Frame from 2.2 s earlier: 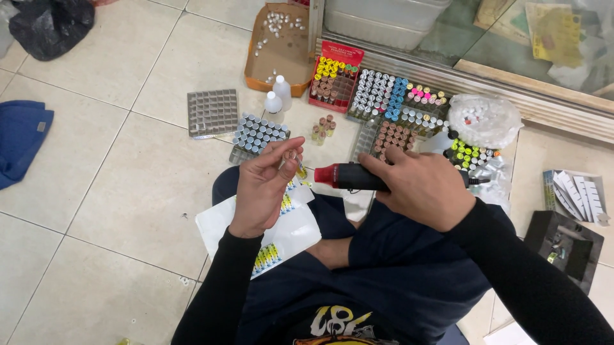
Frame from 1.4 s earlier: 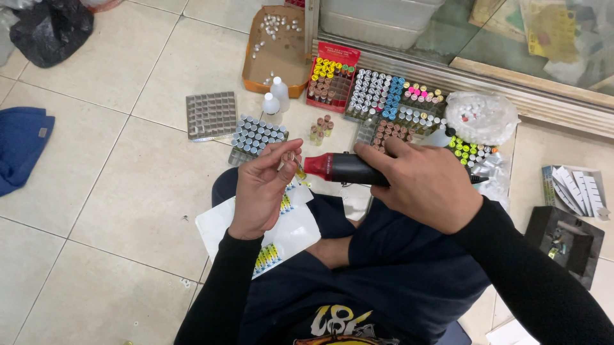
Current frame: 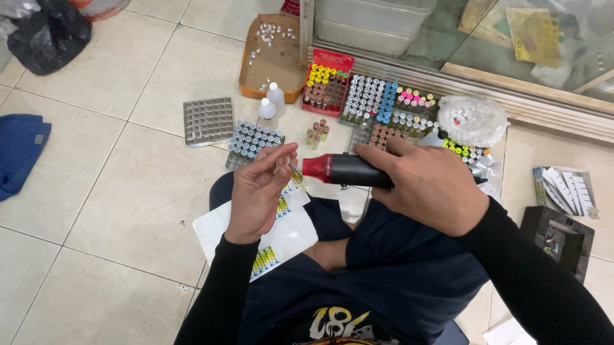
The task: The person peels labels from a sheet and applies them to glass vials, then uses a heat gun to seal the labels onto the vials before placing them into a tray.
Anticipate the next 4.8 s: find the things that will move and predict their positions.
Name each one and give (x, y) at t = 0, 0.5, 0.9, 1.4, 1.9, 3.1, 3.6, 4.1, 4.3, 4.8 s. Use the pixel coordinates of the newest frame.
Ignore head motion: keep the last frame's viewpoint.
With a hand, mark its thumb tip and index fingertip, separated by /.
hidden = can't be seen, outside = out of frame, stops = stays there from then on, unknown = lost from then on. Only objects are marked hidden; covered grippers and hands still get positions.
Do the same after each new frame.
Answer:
black heat gun with red nozzle: (365, 172) (360, 175) (363, 175) (363, 174) (366, 171) (366, 181) (363, 182) (361, 179) stops
right hand: (380, 190)/(360, 154) (376, 192)/(355, 155) (379, 191)/(358, 157) (376, 191)/(357, 155) (378, 188)/(362, 155) (379, 194)/(361, 164) (379, 200)/(361, 168) (374, 198)/(358, 162) (375, 202)/(360, 169) (372, 196)/(358, 167)

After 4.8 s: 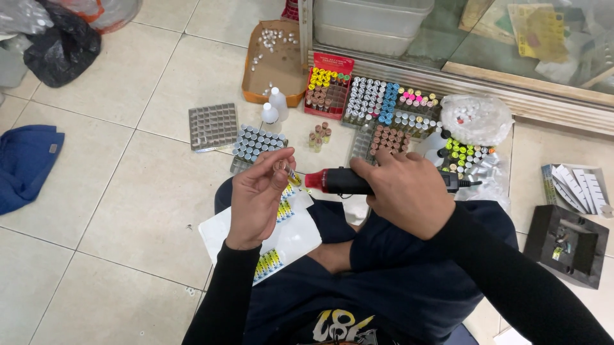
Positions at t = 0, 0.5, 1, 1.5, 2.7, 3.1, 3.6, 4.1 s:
black heat gun with red nozzle: (359, 182) (360, 182) (363, 177) (363, 177) (363, 189) (366, 189) (367, 193) (365, 187)
left hand: (286, 170)/(291, 148) (287, 172)/(287, 148) (286, 171)/(285, 147) (283, 170)/(285, 148) (280, 168)/(287, 146) (275, 163)/(288, 142) (278, 165)/(289, 143) (283, 170)/(289, 147)
right hand: (373, 197)/(358, 169) (375, 197)/(357, 167) (376, 194)/(358, 163) (376, 192)/(356, 160) (377, 203)/(356, 173) (379, 206)/(361, 176) (382, 206)/(362, 177) (379, 201)/(359, 172)

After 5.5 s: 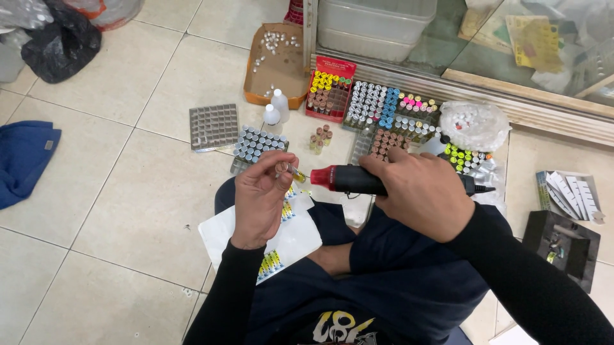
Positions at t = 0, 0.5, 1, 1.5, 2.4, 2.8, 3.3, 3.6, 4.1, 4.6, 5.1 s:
black heat gun with red nozzle: (368, 181) (371, 179) (365, 171) (336, 180) (333, 181) (341, 166) stops
glass vial with yellow label: (296, 173) (297, 173) (290, 172) (293, 183) (303, 182) (315, 176) (330, 174) (338, 180) (344, 190) (361, 215) (380, 180)
left hand: (293, 173)/(293, 156) (295, 173)/(294, 154) (281, 165)/(286, 145) (271, 169)/(284, 147) (286, 167)/(301, 154) (300, 162)/(309, 151) (331, 172)/(324, 149) (340, 180)/(332, 157) (346, 187)/(340, 160) (365, 213)/(366, 183) (355, 200)/(352, 162)
right hand: (382, 191)/(365, 163) (384, 192)/(368, 163) (367, 187)/(364, 159) (336, 196)/(340, 177) (336, 198)/(339, 179) (346, 171)/(333, 165) (344, 183)/(334, 171) (353, 190)/(344, 179) (356, 202)/(350, 191) (366, 212)/(358, 195) (393, 179)/(394, 167)

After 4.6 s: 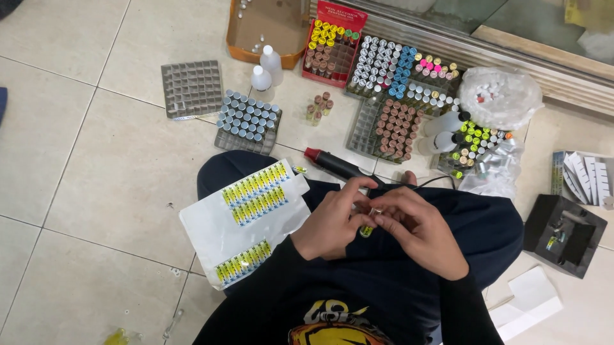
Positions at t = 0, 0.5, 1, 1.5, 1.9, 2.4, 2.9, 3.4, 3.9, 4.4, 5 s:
black heat gun with red nozzle: (342, 169) (342, 169) (342, 169) (342, 169) (342, 169) (342, 169) (342, 169) (349, 175) (331, 180) stops
glass vial with yellow label: (368, 223) (395, 184) (403, 135) (393, 140) hidden hidden hidden hidden hidden hidden hidden
white sheet of yellow labels: (247, 225) (247, 225) (247, 225) (247, 225) (247, 225) (247, 225) (247, 225) (247, 225) (256, 229) (239, 245) (244, 247)
left hand: (372, 218)/(376, 184) (364, 207)/(363, 160) (302, 162)/(302, 145) (298, 163)/(299, 150) (297, 164)/(299, 151) (300, 164)/(303, 153) (301, 173)/(303, 160) (264, 184)/(265, 173) (213, 192)/(210, 182) (228, 203)/(218, 187) (246, 209)/(245, 206)
right hand: (376, 222)/(368, 202) (410, 185)/(414, 170) (411, 136)/(415, 125) (395, 144)/(392, 136) (388, 148)/(385, 143) (385, 155)/(384, 146) (381, 155)/(383, 148) (364, 172)/(360, 170) (308, 186)/(301, 184) (272, 201)/(267, 198) (272, 214)/(265, 206)

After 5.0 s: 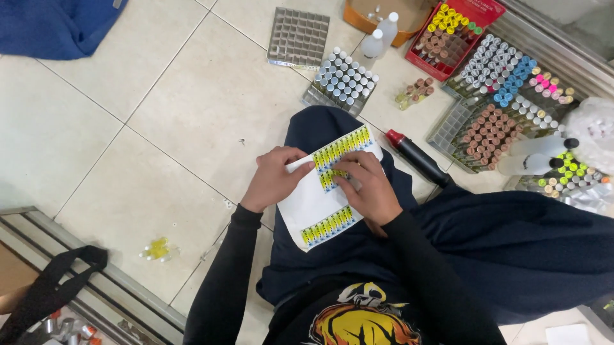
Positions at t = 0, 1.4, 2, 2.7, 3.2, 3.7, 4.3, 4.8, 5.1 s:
white sheet of yellow labels: (324, 192) (361, 181) (359, 184) (363, 188) (364, 193) (363, 195) (369, 191) (362, 196) (363, 193)
left hand: (315, 164)/(313, 162) (347, 190)/(362, 190) (351, 190)/(360, 195) (357, 188)/(362, 199) (358, 192)/(360, 204) (358, 192)/(365, 201) (372, 195)/(371, 190) (352, 180)/(355, 198) (350, 179)/(354, 199)
right hand: (337, 178)/(333, 168) (357, 185)/(361, 170) (365, 186)/(361, 176) (372, 186)/(368, 176) (372, 190)/(370, 177) (372, 192)/(371, 178) (378, 193)/(375, 190) (368, 194)/(367, 195) (385, 183)/(382, 189)

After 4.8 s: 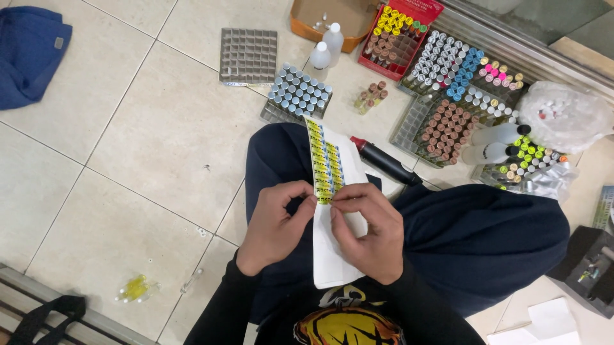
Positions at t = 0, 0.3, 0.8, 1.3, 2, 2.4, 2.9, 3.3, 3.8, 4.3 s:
white sheet of yellow labels: (333, 206) (333, 203) (301, 192) (285, 194) (294, 198) (287, 196) stops
small yellow label with white back: (328, 201) (342, 197) (359, 196) (409, 188) (417, 178) (384, 180) (384, 192) (387, 185) (397, 177) (421, 144)
left hand: (317, 193)/(321, 212) (313, 194)/(320, 214) (281, 192)/(289, 211) (248, 197)/(250, 203) (253, 185)/(247, 185) (374, 204)/(365, 179) (374, 193)/(387, 192) (385, 185)/(387, 181) (400, 176)/(402, 162) (340, 107)/(349, 91)
right hand: (334, 206)/(333, 208) (351, 191)/(350, 197) (369, 188)/(372, 197) (419, 180)/(426, 185) (421, 174)/(424, 175) (400, 175)/(400, 181) (397, 184)/(395, 193) (386, 194)/(393, 175) (399, 173)/(400, 167) (416, 147)/(422, 144)

